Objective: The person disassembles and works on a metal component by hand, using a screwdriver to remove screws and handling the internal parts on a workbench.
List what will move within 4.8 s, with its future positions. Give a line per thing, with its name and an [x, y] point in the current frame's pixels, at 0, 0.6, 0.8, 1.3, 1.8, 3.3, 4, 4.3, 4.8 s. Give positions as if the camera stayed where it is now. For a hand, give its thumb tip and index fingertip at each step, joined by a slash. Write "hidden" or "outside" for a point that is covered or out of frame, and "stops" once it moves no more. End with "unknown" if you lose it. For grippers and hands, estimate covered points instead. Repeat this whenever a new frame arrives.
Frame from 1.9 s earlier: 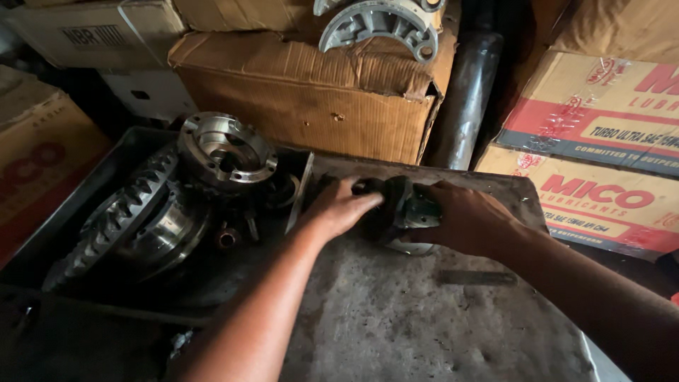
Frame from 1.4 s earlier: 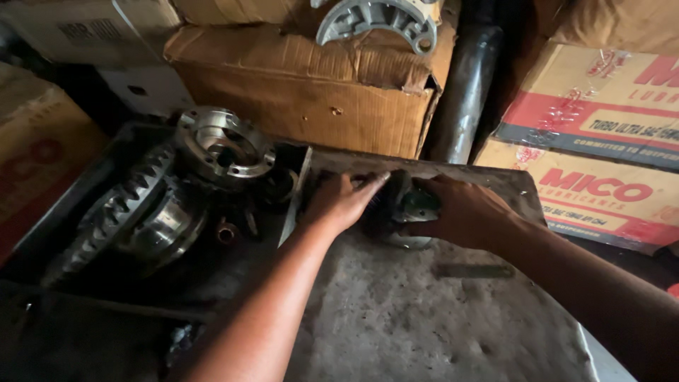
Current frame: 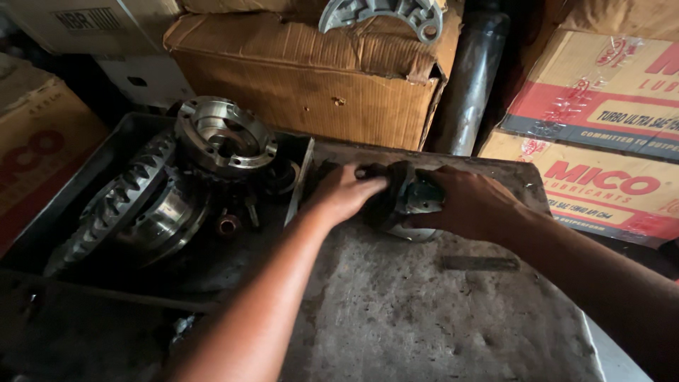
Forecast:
left hand: [386, 177]/[359, 161] [385, 167]/[363, 169] [384, 174]/[353, 171] [387, 179]/[356, 154] [385, 174]/[350, 165] [388, 178]/[355, 157] [383, 177]/[354, 191] [384, 174]/[358, 186] [380, 175]/[357, 183]

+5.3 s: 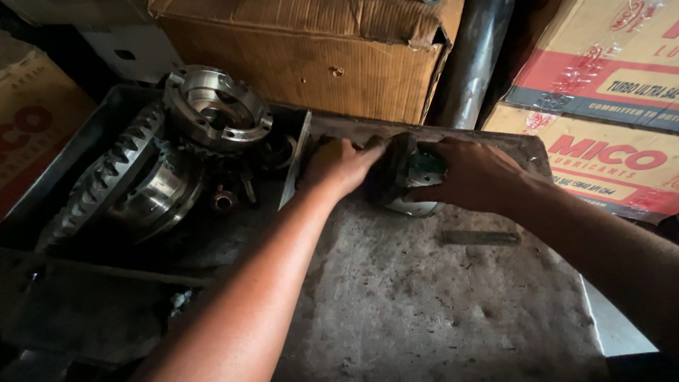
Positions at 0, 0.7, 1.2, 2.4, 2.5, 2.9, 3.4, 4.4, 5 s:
green-handled screwdriver: [428, 164] [430, 164] [427, 166] [429, 164] [423, 164] [425, 164] [427, 164] [488, 67] [501, 82]
left hand: [380, 150]/[349, 154] [383, 154]/[351, 150] [385, 144]/[358, 142] [386, 143]/[351, 131] [382, 148]/[354, 146] [383, 147]/[353, 163] [386, 154]/[357, 159] [388, 145]/[361, 137] [364, 150]/[349, 154]
right hand: [406, 200]/[410, 147] [405, 200]/[410, 147] [405, 202]/[416, 149] [406, 200]/[412, 146] [403, 201]/[417, 155] [405, 203]/[417, 149] [406, 203]/[422, 150] [477, 86]/[467, 69] [528, 31]/[512, 26]

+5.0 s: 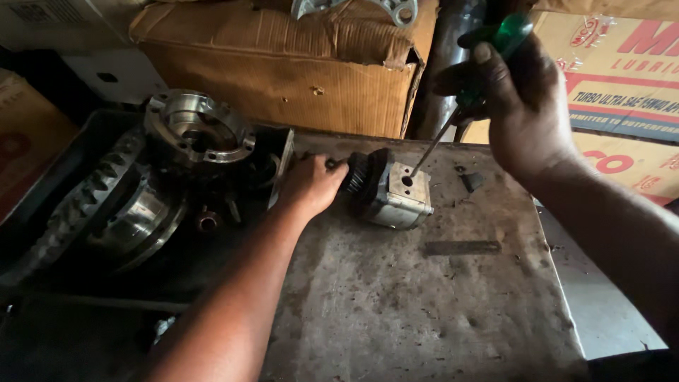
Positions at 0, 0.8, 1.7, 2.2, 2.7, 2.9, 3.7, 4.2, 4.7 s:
green-handled screwdriver: [467, 102] [448, 117] [439, 117] [454, 111] [448, 108] [452, 106] [452, 103] [456, 105] [469, 104]
right hand: [487, 56]/[474, 50] [458, 72]/[445, 69] [436, 84]/[424, 78] [448, 67]/[436, 69] [440, 77]/[439, 84] [435, 85]/[439, 77] [432, 91]/[431, 83] [446, 83]/[441, 83] [464, 64]/[457, 73]

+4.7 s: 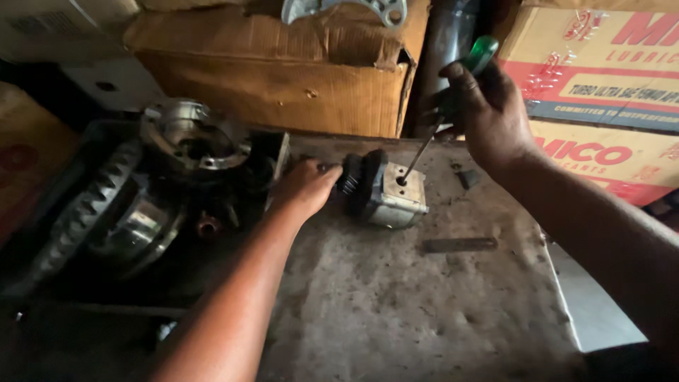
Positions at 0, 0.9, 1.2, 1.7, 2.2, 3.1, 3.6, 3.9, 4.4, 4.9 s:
metal gear pump with black drive gear: [386, 190] [388, 189] [388, 190] [390, 190] [390, 190] [390, 190] [389, 196] [388, 196] [387, 190] [369, 192]
green-handled screwdriver: [445, 111] [459, 213] [438, 250] stops
dark greasy rag: hidden [308, 160] [309, 161] [311, 158] [281, 140] [357, 131] [395, 167] [412, 167] [427, 164] [403, 202]
left hand: [341, 166]/[329, 171] [343, 162]/[333, 170] [343, 164]/[331, 169] [343, 153]/[322, 159] [320, 140]/[306, 140] [375, 138]/[361, 124] [381, 188]/[374, 150] [378, 188]/[367, 155] [366, 172]/[343, 187] [386, 182]/[338, 146]
right hand: [451, 64]/[446, 73] [423, 160]/[433, 157] [412, 163]/[422, 161] [425, 162]/[434, 149] [445, 169]/[452, 148] [399, 152]/[400, 111] [402, 179]/[393, 155] [415, 182]/[416, 167] [422, 174]/[425, 171] [401, 209]/[403, 203]

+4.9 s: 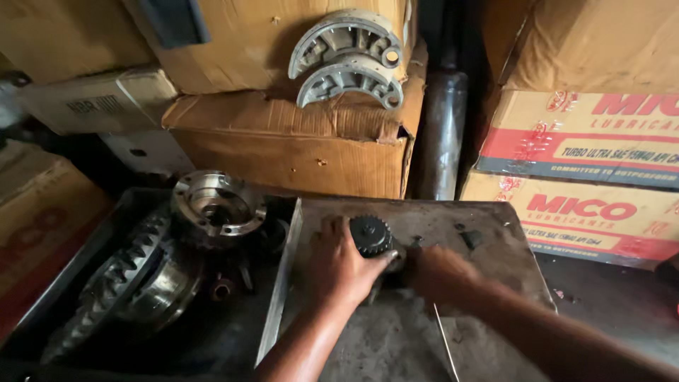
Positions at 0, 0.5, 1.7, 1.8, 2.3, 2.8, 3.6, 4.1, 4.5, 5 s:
left hand: [389, 248]/[344, 214] [376, 252]/[355, 212] [382, 273]/[358, 217] [381, 274]/[369, 222] [381, 273]/[353, 212] [388, 276]/[370, 213] [386, 271]/[362, 209] [382, 257]/[366, 215] [382, 257]/[366, 214] [383, 258]/[361, 213]
right hand: [406, 270]/[409, 265] [374, 236]/[374, 201] [366, 248]/[383, 219] [356, 239]/[390, 219] [356, 241]/[388, 218] [369, 254]/[383, 210] [369, 243]/[376, 202] [377, 229]/[376, 217] stops

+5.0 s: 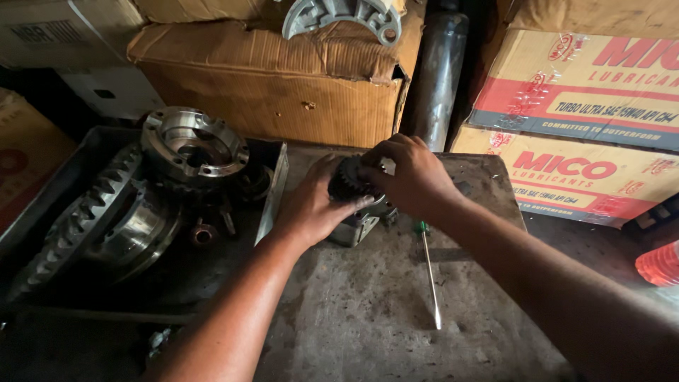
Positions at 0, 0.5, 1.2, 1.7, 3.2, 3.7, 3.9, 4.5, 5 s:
metal gear pump with black drive gear: [356, 199] [356, 197] [361, 199] [357, 200] [388, 212] stops
left hand: [371, 202]/[349, 157] [370, 200]/[348, 154] [356, 195]/[335, 146] [330, 161]/[341, 164] [388, 182]/[394, 177] [385, 175]/[395, 177] [385, 175]/[391, 182] [384, 177]/[393, 176] [384, 178]/[390, 184]
right hand: [364, 170]/[370, 160] [367, 169]/[373, 161] [381, 155]/[391, 165] [362, 197]/[377, 157] [384, 208]/[386, 157] [384, 207]/[394, 168] [390, 207]/[384, 157] [388, 209]/[378, 159] [391, 208]/[382, 162]

